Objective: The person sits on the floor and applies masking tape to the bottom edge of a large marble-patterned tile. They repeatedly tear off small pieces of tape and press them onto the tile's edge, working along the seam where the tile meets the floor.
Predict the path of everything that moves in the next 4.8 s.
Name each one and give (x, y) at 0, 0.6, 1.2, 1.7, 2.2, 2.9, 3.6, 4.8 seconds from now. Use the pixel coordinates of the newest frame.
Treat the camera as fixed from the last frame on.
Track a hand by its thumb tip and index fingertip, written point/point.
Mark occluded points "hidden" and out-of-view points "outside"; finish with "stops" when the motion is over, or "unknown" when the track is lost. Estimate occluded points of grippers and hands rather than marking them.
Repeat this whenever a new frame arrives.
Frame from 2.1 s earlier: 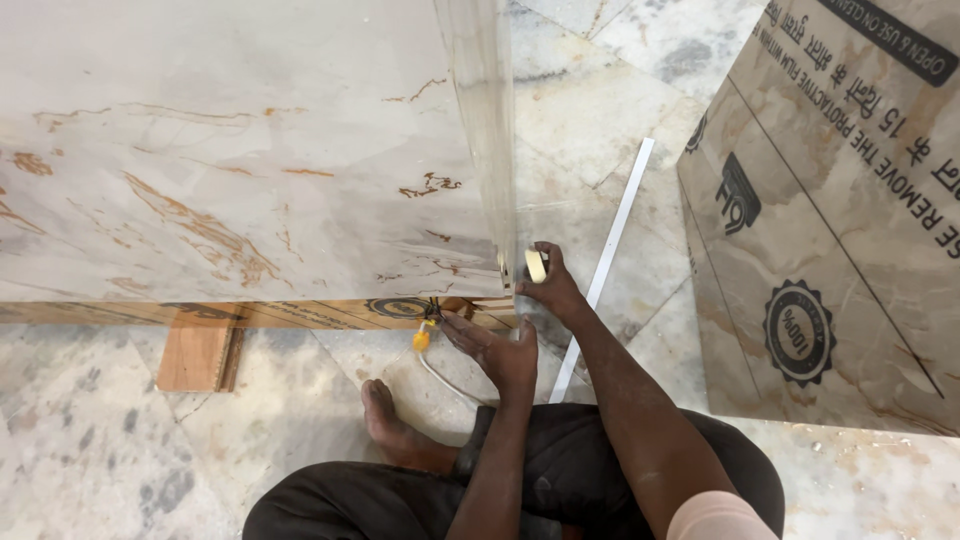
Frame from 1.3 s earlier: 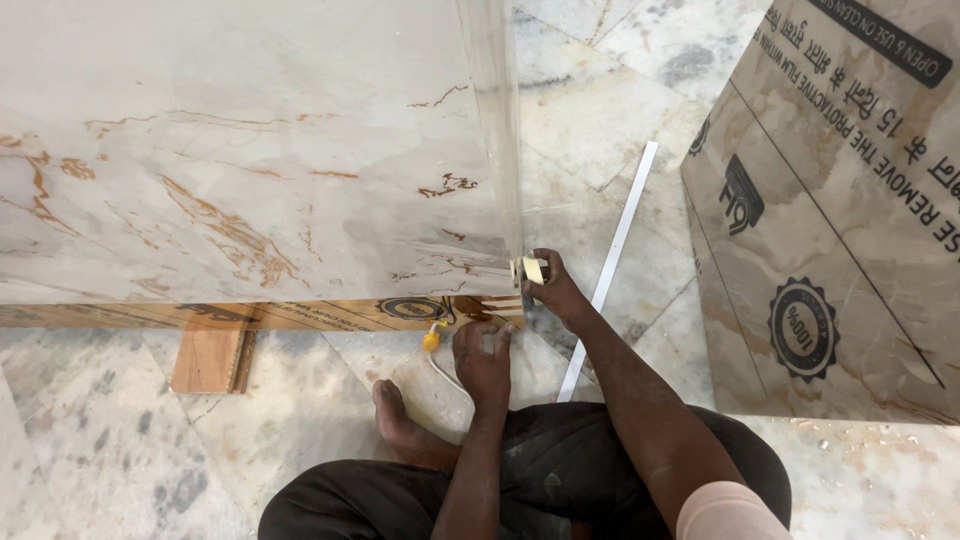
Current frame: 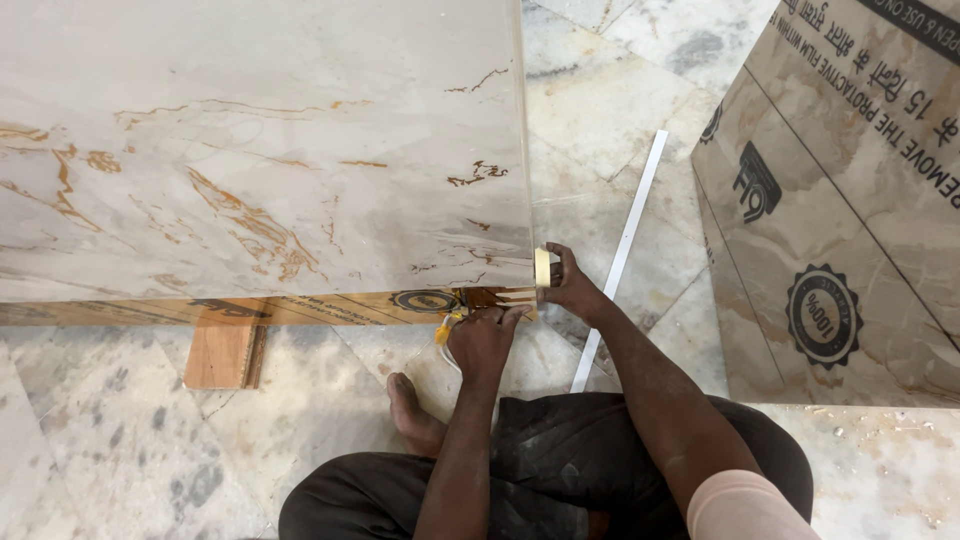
masking tape roll: (542, 267) (580, 262) (562, 355) (546, 355) (553, 321) (563, 302) (563, 294) (564, 289)
left hand: (524, 308)/(497, 319) (468, 308)/(473, 313) (554, 346)/(553, 331) (537, 343)/(536, 336) (523, 319)/(516, 321) (515, 317)/(504, 312) (506, 314)/(497, 315) (506, 310)/(495, 316)
right hand: (530, 293)/(545, 246) (585, 239)/(591, 233) (562, 373)/(552, 331) (540, 379)/(525, 343) (548, 345)/(552, 313) (546, 332)/(559, 320) (545, 319)/(556, 306) (547, 314)/(557, 302)

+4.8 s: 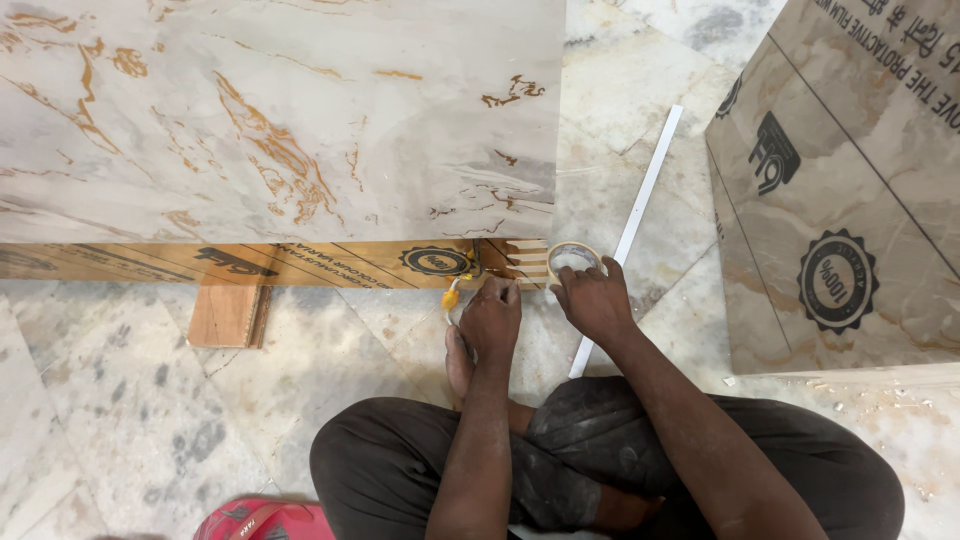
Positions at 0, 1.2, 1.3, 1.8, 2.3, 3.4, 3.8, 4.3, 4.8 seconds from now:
masking tape roll: (573, 264) (574, 256) (574, 251) (576, 236) (557, 244) (557, 246) (552, 239) (632, 209) (653, 245)
left hand: (515, 284)/(504, 290) (521, 286)/(499, 295) (520, 285)/(499, 294) (523, 290)/(500, 298) (541, 323)/(547, 294) (542, 305)/(546, 285) (551, 299)/(551, 271) (552, 305)/(537, 251) (562, 331)/(543, 283)
right hand: (555, 289)/(565, 278) (564, 289)/(570, 269) (567, 287)/(576, 270) (556, 269)/(571, 249) (553, 265)/(562, 245) (555, 251)/(552, 248) (551, 244)/(550, 244) (634, 201)/(647, 188) (657, 230)/(675, 220)

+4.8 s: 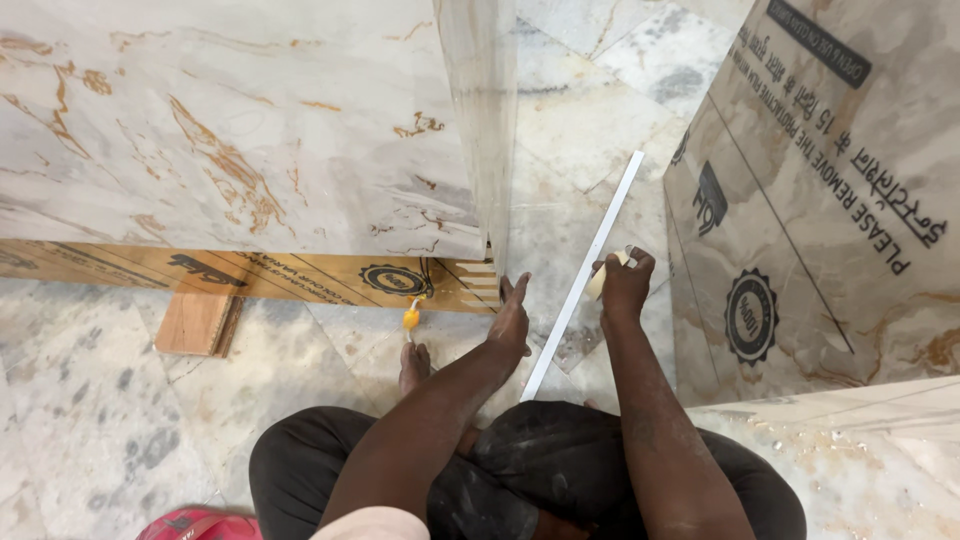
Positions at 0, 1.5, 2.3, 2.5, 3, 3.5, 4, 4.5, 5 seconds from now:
masking tape roll: (606, 273) (512, 350) (527, 327) (528, 319) (534, 312) (534, 307) (537, 303) stops
left hand: (519, 351)/(505, 303) (504, 337)/(501, 337) (484, 328)/(477, 331) (480, 324)/(471, 329) (477, 317)/(468, 322) stops
right hand: (610, 258)/(628, 251) (507, 370)/(505, 331) (511, 352)/(521, 339) (511, 346)/(527, 339) (511, 335)/(529, 332) (512, 328)/(528, 325) (513, 324)/(530, 322) stops

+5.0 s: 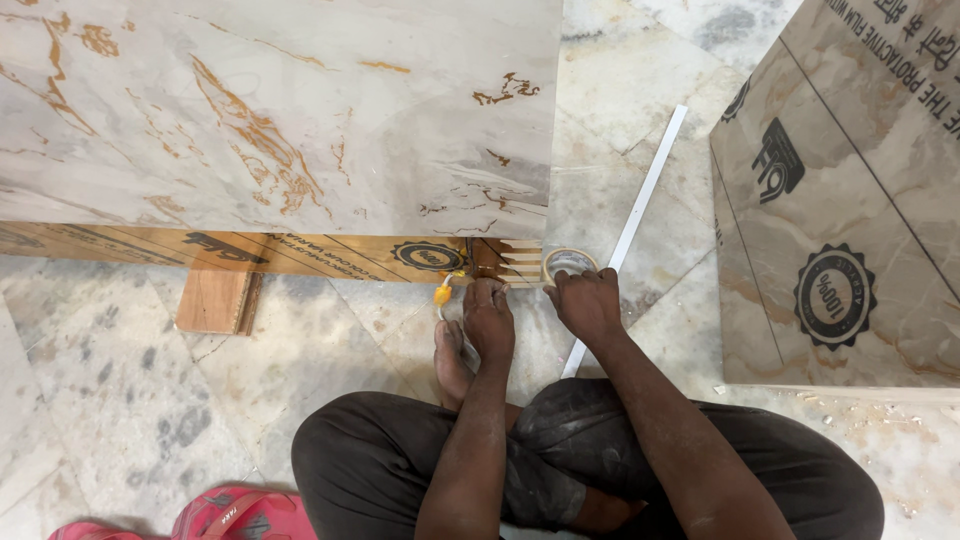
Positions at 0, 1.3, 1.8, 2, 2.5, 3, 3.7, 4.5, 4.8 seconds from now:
masking tape roll: (569, 270) (566, 267) (567, 253) (563, 247) (565, 244) (557, 244) (557, 250) (639, 212) (654, 211)
left hand: (504, 289)/(498, 288) (519, 291)/(509, 302) (519, 290)/(509, 301) (517, 293)/(510, 298) (554, 328)/(554, 307) (543, 321)/(551, 294) (539, 321)/(548, 297) (576, 304)/(550, 268) (589, 319)/(587, 287)
right hand: (547, 291)/(563, 288) (558, 294)/(567, 282) (570, 289)/(576, 274) (564, 278)/(570, 264) (549, 265)/(564, 254) (554, 259)/(546, 241) (555, 260)/(551, 255) (632, 212)/(643, 201) (636, 202)/(661, 191)

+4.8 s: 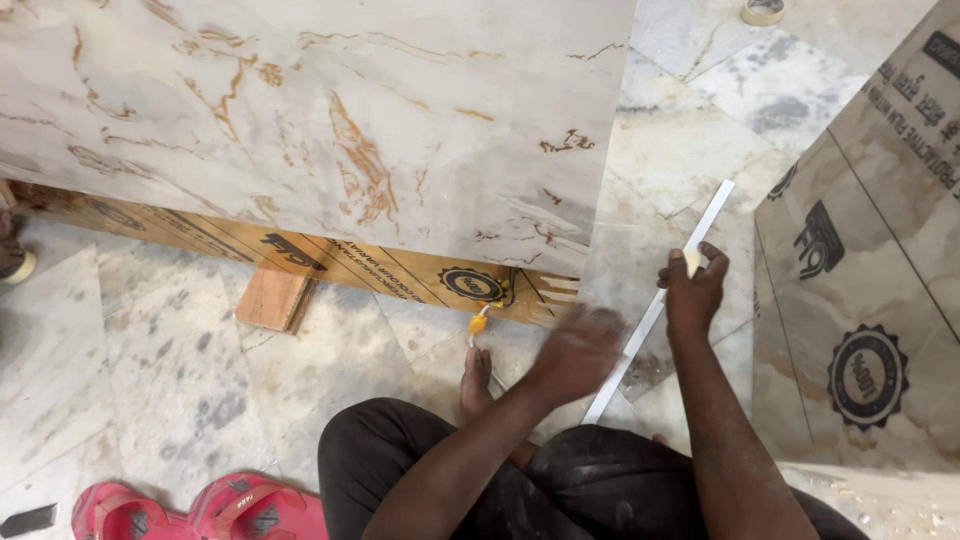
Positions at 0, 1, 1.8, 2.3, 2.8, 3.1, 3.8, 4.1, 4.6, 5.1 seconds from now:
masking tape roll: (690, 264) (614, 278) (627, 241) (609, 303) (590, 300) (616, 311) (580, 354) (587, 373) (542, 361) (558, 345)
cable with yellow taped joint: (477, 322) (477, 322) (477, 322) (477, 322) (477, 322) (477, 322) (477, 322) (483, 316) (573, 338) (666, 360)
left hand: (616, 357)/(617, 326) (557, 313)/(532, 321) (549, 308)/(516, 318) (541, 318)/(519, 326) (549, 323)/(526, 333) (527, 315)/(519, 322) (530, 363)/(521, 355) (501, 324)/(474, 312) (582, 366)/(585, 371) (640, 379)/(654, 367)
right hand: (673, 253)/(698, 246) (596, 285)/(627, 257) (616, 229)/(636, 217) (593, 307)/(618, 289) (585, 302)/(603, 280) (613, 311)/(634, 290) (587, 338)/(601, 321) (588, 358)/(600, 338) (536, 372)/(550, 340) (555, 350)/(558, 321)

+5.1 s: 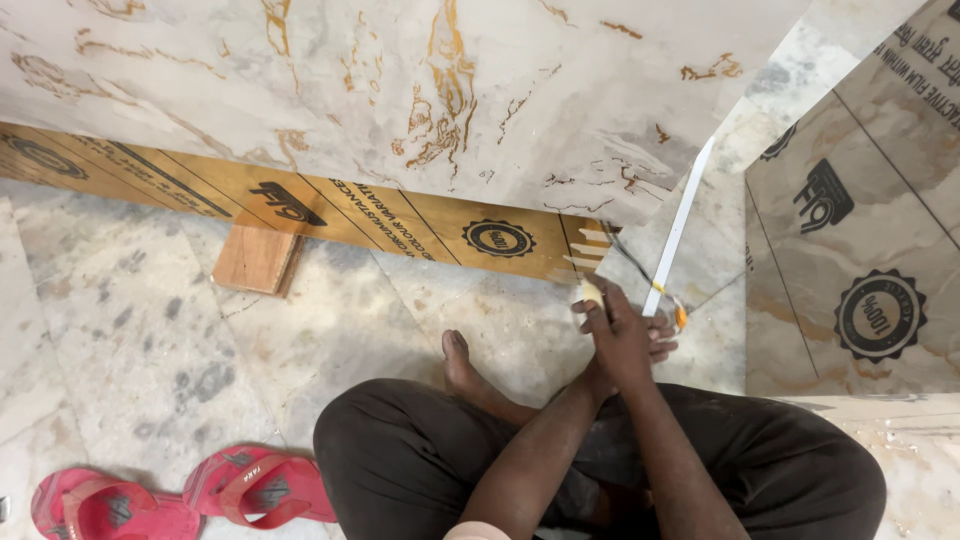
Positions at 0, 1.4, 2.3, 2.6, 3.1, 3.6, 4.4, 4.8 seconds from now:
masking tape roll: (591, 300) (552, 293) (531, 301) (558, 314) (559, 310) (554, 312) (550, 319) (559, 316)
cable with yellow taped joint: (679, 316) (610, 285) stops
left hand: (652, 336)/(664, 324) (510, 201)/(477, 173) (373, 224)/(363, 242) (454, 235)/(439, 253) (519, 275)/(516, 290) (551, 302)/(546, 299) (551, 308)/(540, 282) (559, 321)/(555, 281)
right hand: (588, 305)/(590, 276) (530, 313)/(537, 277) (527, 310)/(530, 281) (551, 308)/(564, 285) (553, 314)/(561, 284) (550, 311)/(557, 279) (565, 315)/(570, 289) (570, 305)/(574, 301)

